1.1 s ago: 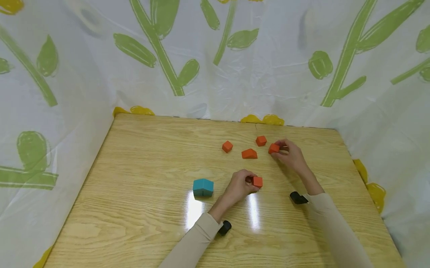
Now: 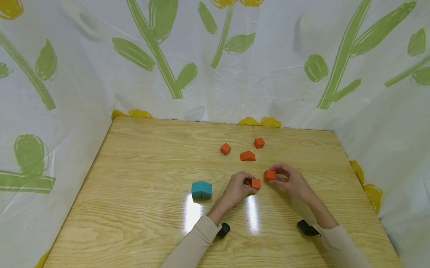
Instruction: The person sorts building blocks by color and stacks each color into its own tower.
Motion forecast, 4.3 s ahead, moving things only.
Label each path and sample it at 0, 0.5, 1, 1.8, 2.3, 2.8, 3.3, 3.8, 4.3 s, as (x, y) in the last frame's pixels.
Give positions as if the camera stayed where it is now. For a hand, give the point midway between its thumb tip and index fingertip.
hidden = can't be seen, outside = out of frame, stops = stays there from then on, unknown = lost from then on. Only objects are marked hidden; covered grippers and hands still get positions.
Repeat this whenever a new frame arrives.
red cube block: (269, 176) (266, 183) stops
red cube block: (259, 143) (259, 143) (259, 143) (259, 143) (259, 143) (260, 144) (261, 147) (266, 153) (267, 161)
right hand: (269, 178) (265, 185) (262, 186) (266, 155) (263, 143) (260, 145) (261, 148) (265, 155) (267, 163)

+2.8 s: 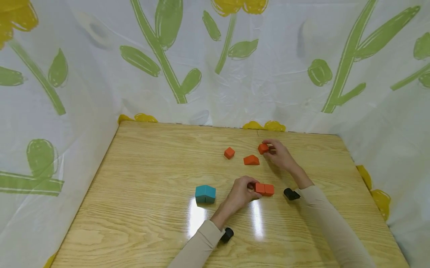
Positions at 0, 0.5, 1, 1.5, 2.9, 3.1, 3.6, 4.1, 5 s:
red cube block: (263, 148) (265, 151) (269, 157) (270, 165) (262, 185) stops
right hand: (263, 148) (265, 152) (269, 158) (270, 167) (261, 188) (261, 187) (261, 188) (260, 165) (245, 151)

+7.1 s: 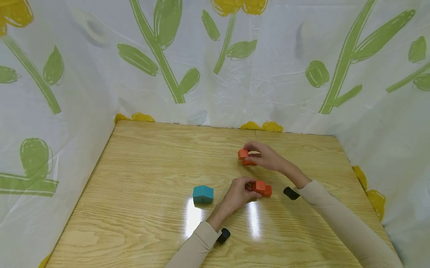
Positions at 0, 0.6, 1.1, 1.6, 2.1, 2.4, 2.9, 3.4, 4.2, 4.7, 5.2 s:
red cube block: (243, 154) (256, 162) (267, 171) (270, 182) (270, 186) stops
right hand: (243, 155) (257, 164) (269, 173) (272, 184) (270, 189) (270, 189) (270, 189) (270, 181) (255, 161) (250, 161) (256, 161)

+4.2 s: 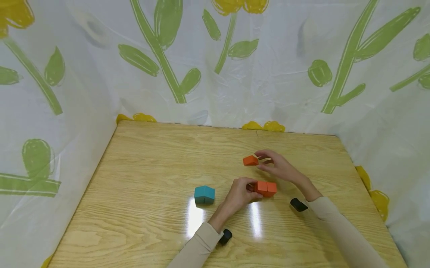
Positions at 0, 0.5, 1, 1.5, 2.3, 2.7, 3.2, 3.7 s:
red triangular roof block: (251, 160) (250, 160) (256, 159) (264, 162) (269, 180) (267, 185) stops
right hand: (256, 161) (251, 161) (258, 161) (267, 164) (272, 182) (270, 187) (269, 188) (271, 182)

